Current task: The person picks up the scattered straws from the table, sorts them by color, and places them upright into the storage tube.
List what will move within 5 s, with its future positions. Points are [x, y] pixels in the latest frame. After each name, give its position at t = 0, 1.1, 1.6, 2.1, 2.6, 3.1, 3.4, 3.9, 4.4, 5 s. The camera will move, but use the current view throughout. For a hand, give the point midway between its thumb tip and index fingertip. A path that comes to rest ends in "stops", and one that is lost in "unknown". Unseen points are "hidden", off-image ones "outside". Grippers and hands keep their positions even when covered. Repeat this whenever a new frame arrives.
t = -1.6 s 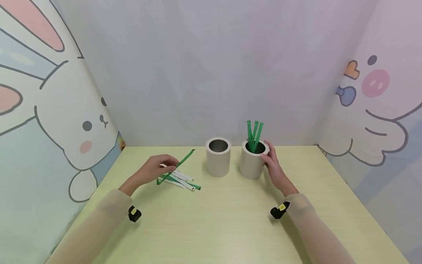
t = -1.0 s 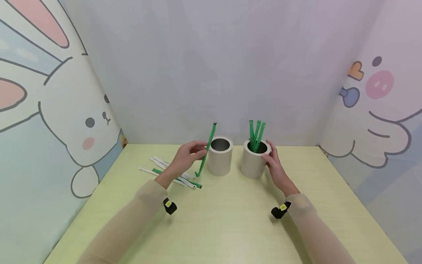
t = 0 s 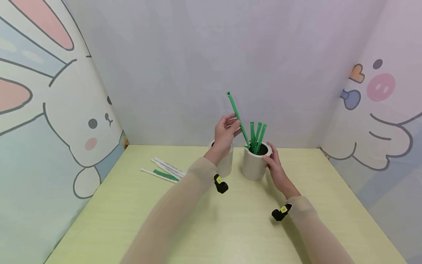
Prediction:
green wrapped straw: [238, 119] [250, 144] stops
green wrapped straw: [175, 178] [175, 178] [175, 178] [175, 178] [175, 178] [179, 178] [180, 178] [180, 179] [183, 175] [201, 164]
left hand: [240, 117] [249, 130] [229, 131] [192, 153] [172, 174] [172, 180] [174, 180] [178, 182] [181, 178] [200, 167]

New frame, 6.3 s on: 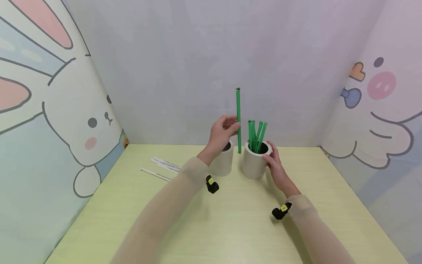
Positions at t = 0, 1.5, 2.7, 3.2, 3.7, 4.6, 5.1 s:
green wrapped straw: [239, 121] [252, 137] stops
left hand: [240, 120] [251, 128] [201, 138] [182, 148] [172, 151] [167, 163] [168, 174]
right hand: [269, 148] [269, 147] [269, 147] [269, 146] [256, 144] [235, 146] [232, 144]

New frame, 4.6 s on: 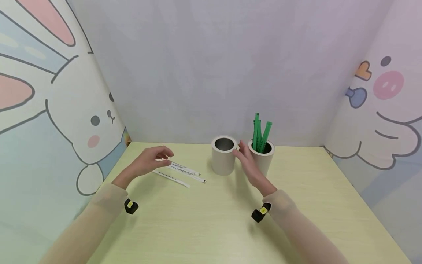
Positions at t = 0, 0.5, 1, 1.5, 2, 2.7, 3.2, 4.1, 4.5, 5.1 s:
white wrapped straw: [166, 177] [166, 177] [166, 177] [167, 177] [168, 177] [170, 175] [172, 165] [202, 123] [210, 109] [219, 132]
left hand: [170, 162] [171, 173] [169, 178] [168, 179] [167, 180] [169, 177] [179, 162] [203, 117] [211, 104] [220, 122]

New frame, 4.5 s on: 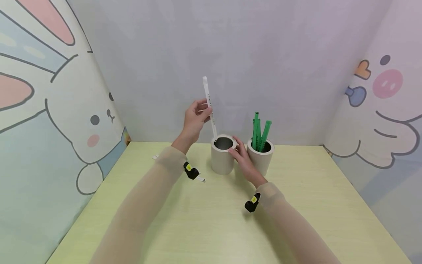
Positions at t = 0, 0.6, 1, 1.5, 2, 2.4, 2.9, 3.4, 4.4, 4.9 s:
white wrapped straw: [210, 109] [218, 131] [227, 142] stops
white wrapped straw: [182, 170] [182, 170] [182, 170] [182, 170] [182, 170] [182, 171] [182, 173] [182, 174] [191, 153] [197, 133]
left hand: [210, 104] [219, 121] [212, 131] [186, 160] [179, 174] [180, 176] [182, 175] [182, 176] [189, 154] [197, 132]

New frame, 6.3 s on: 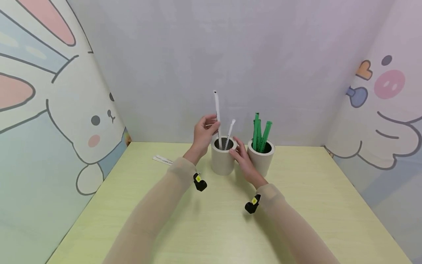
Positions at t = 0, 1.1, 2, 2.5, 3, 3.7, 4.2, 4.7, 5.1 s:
white wrapped straw: [218, 121] [224, 141] stops
white wrapped straw: [165, 162] [165, 162] [165, 162] [175, 165] [174, 168] [174, 171] [175, 163] [186, 144] [196, 133]
left hand: [219, 118] [205, 126] [176, 162] [176, 168] [175, 171] [175, 172] [179, 165] [187, 143] [196, 127]

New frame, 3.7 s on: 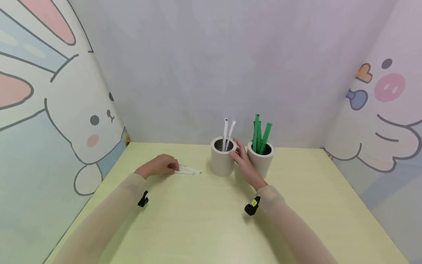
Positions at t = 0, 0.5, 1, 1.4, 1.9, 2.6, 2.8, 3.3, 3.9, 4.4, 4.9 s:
white wrapped straw: [173, 172] [175, 163] [186, 145] [196, 134] [206, 115] [216, 125] [216, 129] [220, 143] stops
left hand: [174, 173] [178, 166] [187, 143] [196, 128] [204, 109] [216, 117] [216, 122] [213, 127] [193, 147] [182, 165] [180, 170]

